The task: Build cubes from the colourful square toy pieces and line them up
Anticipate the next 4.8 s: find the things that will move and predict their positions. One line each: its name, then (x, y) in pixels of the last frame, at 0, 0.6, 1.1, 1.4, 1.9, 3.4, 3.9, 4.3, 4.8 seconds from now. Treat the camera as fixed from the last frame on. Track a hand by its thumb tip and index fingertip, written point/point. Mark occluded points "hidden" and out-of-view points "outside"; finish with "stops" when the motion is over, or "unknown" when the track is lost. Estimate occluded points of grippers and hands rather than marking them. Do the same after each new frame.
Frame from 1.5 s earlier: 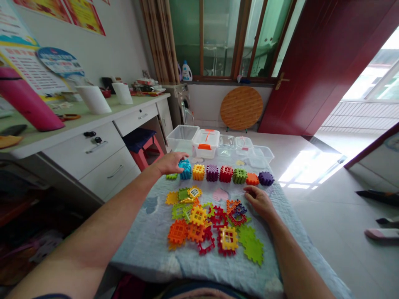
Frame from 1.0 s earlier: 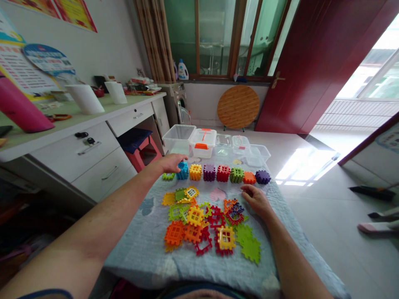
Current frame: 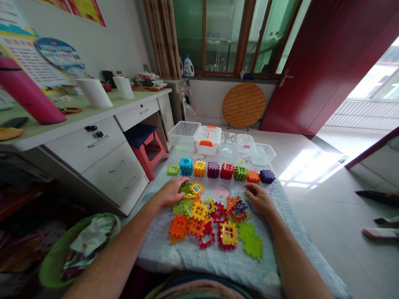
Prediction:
yellow window square piece: (197, 189) (197, 189) (201, 188) (202, 189) (207, 190) (213, 192) stops
green square piece: (186, 189) (190, 190) hidden hidden hidden (196, 188) stops
left hand: (183, 194)/(191, 183) (189, 193)/(192, 191) (196, 188)/(198, 182) (198, 190)/(201, 181) (206, 194)/(205, 185) (180, 194)/(186, 185) (176, 185)/(177, 188) (174, 189)/(178, 179) (179, 192)/(180, 183)

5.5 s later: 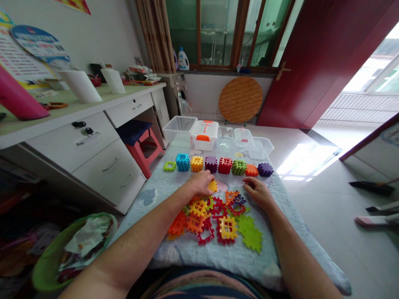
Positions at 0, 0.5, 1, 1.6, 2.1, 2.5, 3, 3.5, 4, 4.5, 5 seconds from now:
solid yellow square piece: (213, 186) (214, 185) (197, 155) stops
green square piece: (193, 184) (193, 184) (193, 184) (193, 184) (193, 184) (193, 184) (196, 183) (208, 185) (207, 194) (207, 194) hidden
green square piece: (185, 193) (185, 193) (185, 193) (185, 193) (185, 193) (185, 193) (185, 193) (185, 193) (185, 193) (187, 191) (206, 192)
left hand: (213, 192)/(212, 185) (216, 192)/(213, 183) (195, 162)/(199, 154) (197, 169)/(202, 158) unknown

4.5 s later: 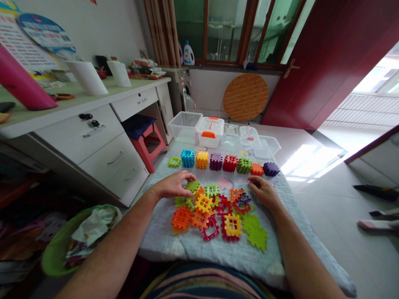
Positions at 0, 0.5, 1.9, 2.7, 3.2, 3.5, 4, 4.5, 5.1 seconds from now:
green square piece: (193, 187) (211, 188) (211, 189) (253, 158) (247, 160) stops
left hand: (192, 195)/(196, 182) (214, 198)/(211, 181) (189, 175)/(189, 173) (189, 175)/(189, 174) (189, 175)/(189, 173) (189, 175)/(189, 173) (189, 177)/(190, 175) (189, 197)/(193, 189) (191, 192)/(194, 185)
right hand: (250, 185)/(247, 181) (250, 185)/(247, 181) (215, 197)/(208, 182) (254, 164)/(253, 149) (249, 168)/(245, 152) (247, 168)/(242, 153) (249, 169)/(251, 151) (250, 187)/(249, 182) (251, 186)/(249, 183)

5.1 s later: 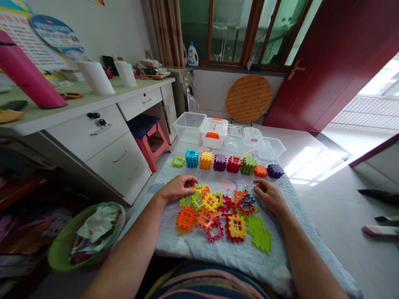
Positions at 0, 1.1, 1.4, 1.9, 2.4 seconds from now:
yellow window square piece: (237, 226) (237, 226) (237, 226) (238, 226) (222, 195)
left hand: (195, 192)/(199, 185) (211, 203)/(215, 189) (220, 205)/(222, 188) (242, 242)/(240, 221) (224, 206)/(227, 191)

